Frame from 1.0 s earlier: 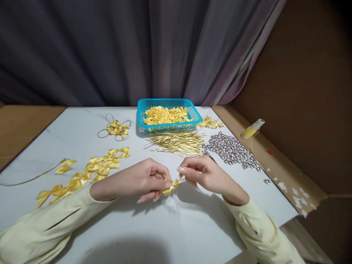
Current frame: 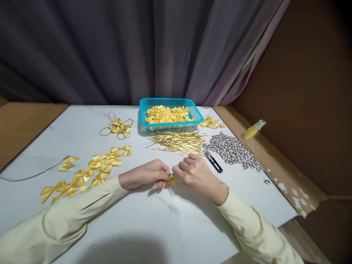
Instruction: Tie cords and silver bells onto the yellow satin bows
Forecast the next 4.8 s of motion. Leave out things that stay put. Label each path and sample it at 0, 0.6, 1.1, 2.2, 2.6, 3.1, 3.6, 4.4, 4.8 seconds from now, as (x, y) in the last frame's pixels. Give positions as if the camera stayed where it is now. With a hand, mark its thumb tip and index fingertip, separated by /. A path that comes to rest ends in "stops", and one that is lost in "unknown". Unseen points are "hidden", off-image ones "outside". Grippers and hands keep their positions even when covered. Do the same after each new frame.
yellow satin bow with cord loop and bell: (171, 180) (173, 188) (172, 190) (172, 191) (172, 192) (172, 188) (172, 190) (172, 179) (173, 185)
sewing needle with yellow thread: (185, 162) (193, 148) (198, 126) (211, 109) (215, 110) (212, 110) (212, 112) (221, 108) (246, 89)
left hand: (167, 180)/(165, 186) (169, 188)/(168, 193) (169, 188)/(168, 194) (169, 192)/(166, 196) (169, 192)/(166, 196) (174, 187)/(168, 192) (170, 190)/(168, 193) (172, 178)/(167, 188) (169, 184)/(167, 196)
right hand: (178, 170)/(180, 175) (204, 149)/(197, 155) (206, 127)/(202, 136) (216, 115)/(213, 122) (219, 115)/(218, 124) (211, 113)/(214, 123) (208, 119)/(218, 124) (223, 111)/(216, 108) (245, 106)/(244, 91)

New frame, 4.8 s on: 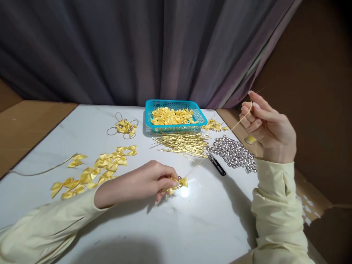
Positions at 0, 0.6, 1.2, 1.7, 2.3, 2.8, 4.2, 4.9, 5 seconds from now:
yellow satin bow with cord loop and bell: (179, 184) (178, 183) (174, 163) (171, 164) (174, 164) (177, 164) stops
sewing needle with yellow thread: (253, 94) (251, 101) (190, 144) (177, 164) (183, 164) (184, 161) (187, 166) (186, 163) (186, 163)
left hand: (175, 183)/(173, 195) (176, 182)/(172, 194) (171, 174)/(173, 177) (170, 163)/(167, 175) (176, 162)/(175, 171) (179, 164)/(178, 172) (178, 166)/(182, 176) (180, 166)/(183, 173) (180, 164)/(184, 174)
right hand: (251, 110)/(251, 95) (255, 105)/(252, 99) (195, 139)/(197, 145) (177, 164)/(181, 165) (191, 163)/(184, 168) (187, 165)/(185, 169) (189, 167)/(193, 173) (189, 163)/(189, 169) (189, 163)/(189, 169)

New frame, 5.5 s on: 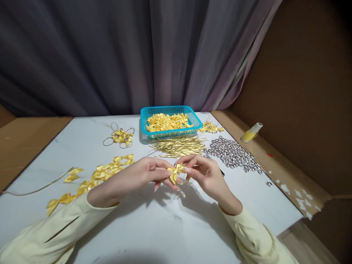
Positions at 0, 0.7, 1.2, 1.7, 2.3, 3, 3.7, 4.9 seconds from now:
yellow satin bow with cord loop and bell: (175, 172) (176, 171) (176, 171) (176, 171) (173, 176) (173, 176) (173, 171) (166, 156)
sewing needle with yellow thread: (183, 169) (184, 168) (184, 168) (185, 167) (181, 177) (181, 176) (182, 168) (186, 167)
left hand: (176, 171)/(187, 177) (177, 170)/(186, 177) (180, 172)/(184, 179) (176, 173)/(180, 181) (175, 177)/(177, 189) (177, 176)/(179, 188) (177, 172)/(175, 179) (165, 158)/(166, 159)
right hand: (185, 169)/(187, 174) (185, 168)/(187, 174) (185, 168)/(186, 173) (187, 169)/(188, 174) (186, 178)/(187, 185) (185, 176)/(186, 183) (186, 170)/(184, 174) (190, 166)/(189, 173)

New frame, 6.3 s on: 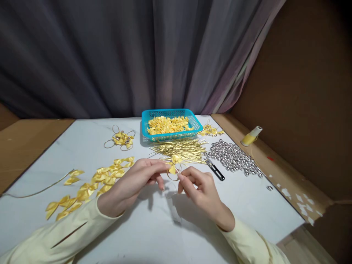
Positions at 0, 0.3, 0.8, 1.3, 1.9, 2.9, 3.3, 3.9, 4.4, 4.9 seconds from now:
yellow satin bow with cord loop and bell: (174, 164) (174, 164) (173, 163) (173, 164) (175, 163) (174, 163) (174, 164) (175, 175) stops
sewing needle with yellow thread: (178, 173) (177, 172) (176, 171) (176, 169) (178, 170) (181, 166) (184, 165) (178, 172) stops
left hand: (172, 164)/(172, 175) (172, 164)/(170, 174) (171, 163)/(165, 173) (170, 165)/(169, 172) (173, 164)/(176, 177) (173, 166)/(173, 176) (173, 171)/(174, 176) (172, 175)/(175, 181) (172, 175)/(174, 183) (175, 177)/(176, 185)
right hand: (179, 176)/(181, 186) (179, 177)/(180, 186) (180, 177)/(178, 184) (180, 175)/(177, 182) (179, 174)/(178, 181) (185, 170)/(180, 171) (186, 166)/(182, 169) (177, 173)/(177, 178) (177, 174)/(176, 180) (176, 175)/(176, 182)

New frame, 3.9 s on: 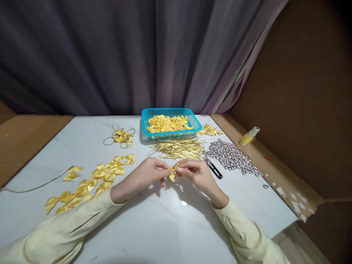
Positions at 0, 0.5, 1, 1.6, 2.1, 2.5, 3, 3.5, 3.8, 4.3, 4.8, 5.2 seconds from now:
yellow satin bow with cord loop and bell: (174, 172) (173, 174) (174, 175) (174, 174) (173, 178) (173, 176) (172, 178) (172, 177) (172, 172) (173, 163) stops
left hand: (171, 172)/(175, 178) (172, 172)/(173, 180) (174, 174)/(175, 182) (173, 174)/(173, 182) (173, 179)/(172, 189) (172, 178)/(172, 184) (172, 178)/(172, 186) (173, 178)/(171, 186) (172, 172)/(171, 181) (174, 163)/(170, 174) stops
right hand: (177, 169)/(176, 175) (176, 171)/(175, 177) (175, 172)/(175, 179) (177, 173)/(177, 177) (179, 176)/(176, 182) (177, 172)/(175, 177) (178, 173)/(175, 178) (178, 173)/(175, 178) (183, 165)/(180, 171) (179, 171)/(178, 180) (181, 171)/(180, 181) (183, 168)/(181, 176)

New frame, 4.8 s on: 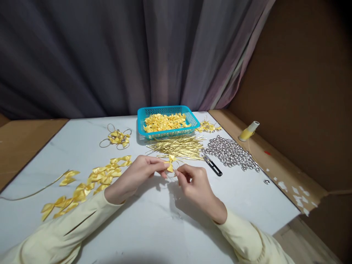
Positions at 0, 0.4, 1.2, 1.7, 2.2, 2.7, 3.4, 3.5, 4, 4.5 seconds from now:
yellow satin bow with cord loop and bell: (171, 164) (170, 163) (174, 176) (173, 175) (173, 175) (169, 164) (170, 163) (170, 163) (171, 159) (171, 158)
left hand: (170, 163)/(168, 175) (170, 162)/(168, 175) (176, 175)/(175, 183) (176, 172)/(175, 181) (175, 174)/(175, 182) (171, 164)/(170, 174) (170, 160)/(165, 177) (170, 161)/(166, 176) (170, 159)/(165, 174) (168, 160)/(169, 167)
right hand: (177, 171)/(177, 182) (180, 169)/(178, 177) (178, 170)/(179, 176) (179, 169)/(178, 176) (179, 169)/(178, 176) (182, 168)/(181, 175) (176, 171)/(178, 179) (176, 171)/(178, 179) (176, 169)/(176, 176) (175, 168)/(174, 178)

